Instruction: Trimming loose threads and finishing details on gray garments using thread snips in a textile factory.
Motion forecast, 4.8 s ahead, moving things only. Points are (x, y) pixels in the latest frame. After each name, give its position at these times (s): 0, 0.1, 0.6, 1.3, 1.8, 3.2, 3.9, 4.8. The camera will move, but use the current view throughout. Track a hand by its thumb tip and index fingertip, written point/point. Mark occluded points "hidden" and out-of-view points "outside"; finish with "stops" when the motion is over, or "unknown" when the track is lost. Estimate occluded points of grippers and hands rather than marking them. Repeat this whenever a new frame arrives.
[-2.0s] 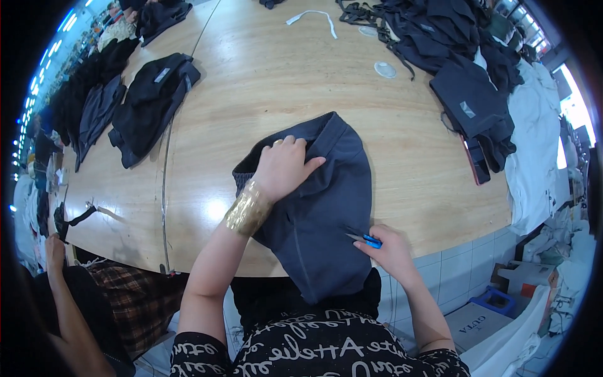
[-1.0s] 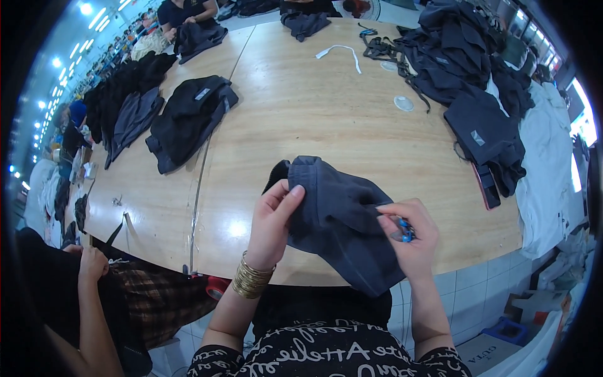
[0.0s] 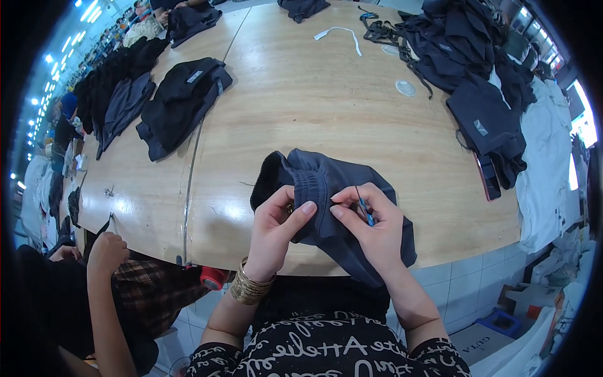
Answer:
gray shorts: (334, 207) (334, 208) (332, 205) (333, 205) (328, 205) (336, 218) (307, 179) (317, 177)
blue-handled thread snips: (365, 208) (365, 211) (356, 213) (365, 218) (367, 213) (400, 189) (395, 236) (351, 181)
left hand: (311, 202)/(313, 197) (311, 206)/(312, 199) (322, 210)/(317, 207) (327, 209)/(326, 205) (324, 206)/(331, 204) (277, 182)/(268, 181) (215, 175)/(211, 167) (294, 149)/(287, 143)
right hand: (333, 210)/(338, 196) (335, 211)/(338, 199) (333, 218)/(338, 208) (341, 222)/(348, 208) (358, 224)/(374, 207) (394, 189)/(398, 189) (403, 236)/(395, 228) (349, 178)/(351, 172)

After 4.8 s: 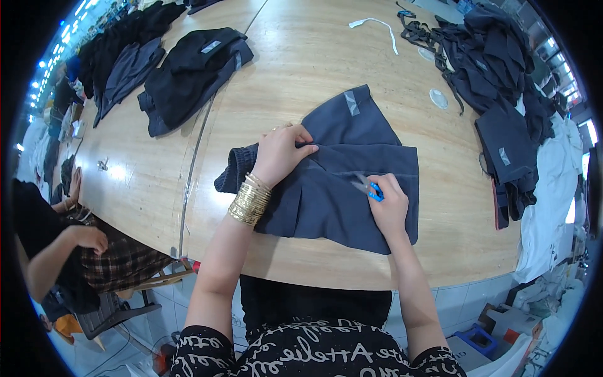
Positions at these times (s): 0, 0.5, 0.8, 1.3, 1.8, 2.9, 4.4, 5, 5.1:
gray shorts: (334, 179) (330, 183) (334, 184) (337, 183) (333, 217) (337, 204) (325, 220) (326, 232) (328, 233)
blue-handled thread snips: (370, 188) (387, 194) (411, 193) (434, 181) (479, 193) (460, 143) (392, 170) (393, 162) (395, 162)
left hand: (313, 144)/(305, 136) (205, 107)/(199, 109) (253, 158)/(257, 139) (237, 164)/(227, 153) (239, 213)/(240, 195) (309, 186)/(308, 160) (293, 185)/(315, 178) (264, 186)/(285, 182) (265, 187)/(285, 182)
right hand: (369, 185)/(372, 179) (378, 189)/(382, 183) (402, 188)/(403, 182) (421, 173)/(429, 167) (462, 190)/(451, 189) (445, 132)/(439, 132) (378, 168)/(389, 151) (366, 172)/(360, 170) (369, 170)/(362, 169)

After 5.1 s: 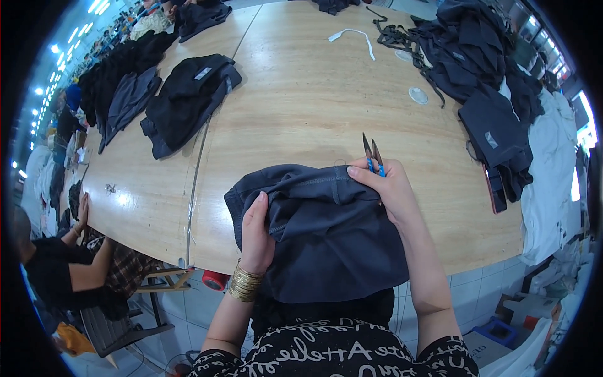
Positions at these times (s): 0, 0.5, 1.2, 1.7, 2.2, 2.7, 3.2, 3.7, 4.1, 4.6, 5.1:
gray shorts: (320, 231) (319, 230) (305, 222) (298, 223) (298, 223) (296, 221) (296, 220) (295, 220) (296, 223) (285, 222) (286, 218)
blue-handled thread snips: (374, 158) (396, 190) (370, 208) (365, 207) (364, 196) (351, 230) (347, 234) (357, 225) (347, 226) (334, 247) (351, 247)
left hand: (261, 195)/(279, 189) (258, 197)/(236, 180) (323, 221)/(337, 209) (296, 222)/(306, 217) (298, 226)/(314, 225) (306, 229)/(312, 231) (311, 233)/(314, 235) (310, 235)/(314, 235) (279, 207)/(286, 210) (313, 233)/(331, 239) (305, 227)/(319, 220)
right hand: (350, 168)/(345, 169) (382, 195)/(383, 192) (353, 217)/(356, 194) (343, 222)/(345, 218) (346, 204)/(352, 199) (337, 243)/(346, 219) (338, 243)/(350, 226) (347, 234)/(356, 217) (340, 237)/(342, 225) (338, 240)/(330, 230) (355, 237)/(343, 230)

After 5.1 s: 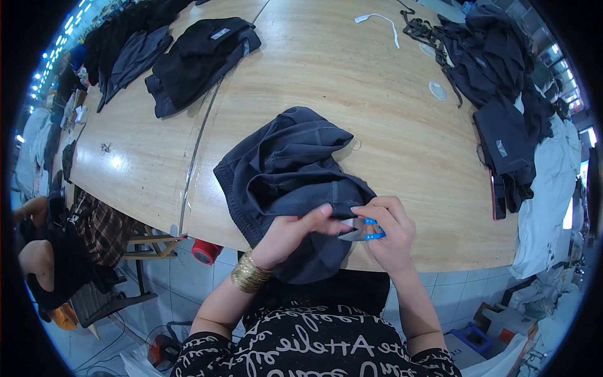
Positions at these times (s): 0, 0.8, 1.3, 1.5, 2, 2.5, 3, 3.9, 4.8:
gray shorts: (294, 190) (297, 194) (297, 194) (297, 194) (332, 164) (332, 165) (351, 176) (347, 183) (351, 171)
blue-handled thread snips: (364, 229) (397, 151) (473, 235) (454, 230) (399, 209) (431, 223) (462, 180) (428, 189) (414, 173)
left hand: (321, 201)/(334, 197) (255, 197)/(268, 179) (193, 187)/(196, 174) (212, 187)/(216, 167) (278, 175)/(270, 169) (286, 174)/(279, 168) (258, 148)/(270, 154) (361, 192)/(369, 159) (323, 153)/(315, 136)
right hand: (367, 219)/(359, 209) (381, 148)/(372, 149) (470, 236)/(471, 234) (435, 233)/(435, 221) (380, 206)/(389, 194) (416, 220)/(423, 201) (441, 174)/(439, 180) (407, 190)/(402, 191) (393, 175)/(395, 175)

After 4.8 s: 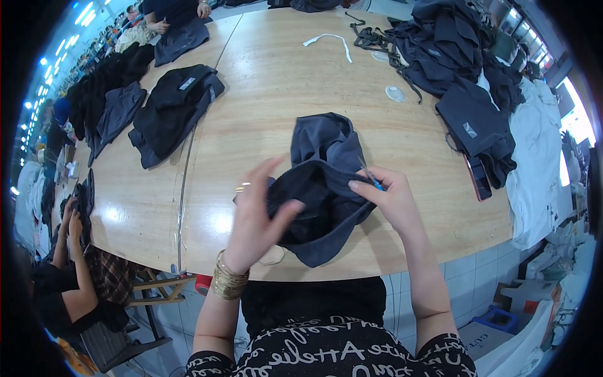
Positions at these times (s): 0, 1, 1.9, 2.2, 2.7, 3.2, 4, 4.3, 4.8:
gray shorts: (318, 190) (323, 208) (264, 199) (264, 197) (273, 189) (283, 191) (314, 205) (314, 203) (302, 203)
blue-handled thread snips: (372, 179) (391, 169) (411, 183) (374, 157) (400, 133) (338, 226) (401, 179) (399, 179) (362, 219)
left hand: (281, 180)/(272, 167) (259, 205)/(262, 204) (194, 192)/(199, 183) (203, 202)/(181, 186) (272, 224)/(255, 192) (261, 240)/(260, 235) (271, 189)/(276, 200) (273, 188)/(278, 198) (262, 235)/(255, 213)
right hand: (351, 186)/(355, 185) (379, 183)/(375, 182) (400, 169)/(389, 165) (358, 160)/(354, 158) (377, 130)/(377, 136) (316, 227)/(318, 220) (385, 188)/(381, 184) (382, 189)/(378, 187) (339, 221)/(336, 205)

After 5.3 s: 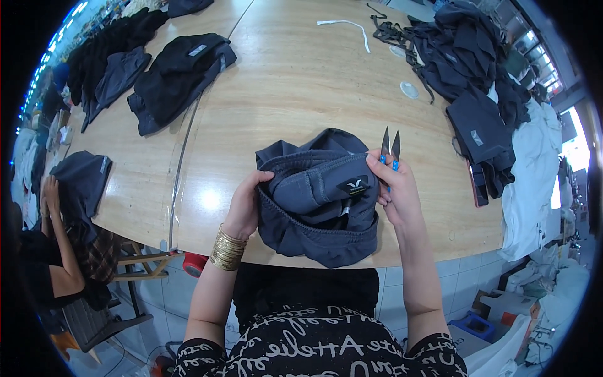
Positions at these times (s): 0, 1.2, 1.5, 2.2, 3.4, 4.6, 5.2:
gray shorts: (318, 198) (329, 182) (314, 179) (313, 187) (313, 187) (314, 185) (300, 211)
blue-handled thread snips: (389, 155) (351, 184) (400, 153) (424, 185) (416, 197) (393, 179) (468, 202)
left hand: (265, 172)/(278, 172) (309, 199)/(298, 154) (252, 175)/(255, 156) (234, 185)/(225, 165) (224, 257)/(218, 249) (363, 153)/(368, 139) (285, 295)/(292, 285)
right hand: (368, 156)/(365, 160) (355, 184)/(349, 171) (375, 166)/(370, 161) (411, 190)/(413, 183) (403, 190)/(403, 187) (375, 178)/(373, 181) (458, 195)/(457, 192)

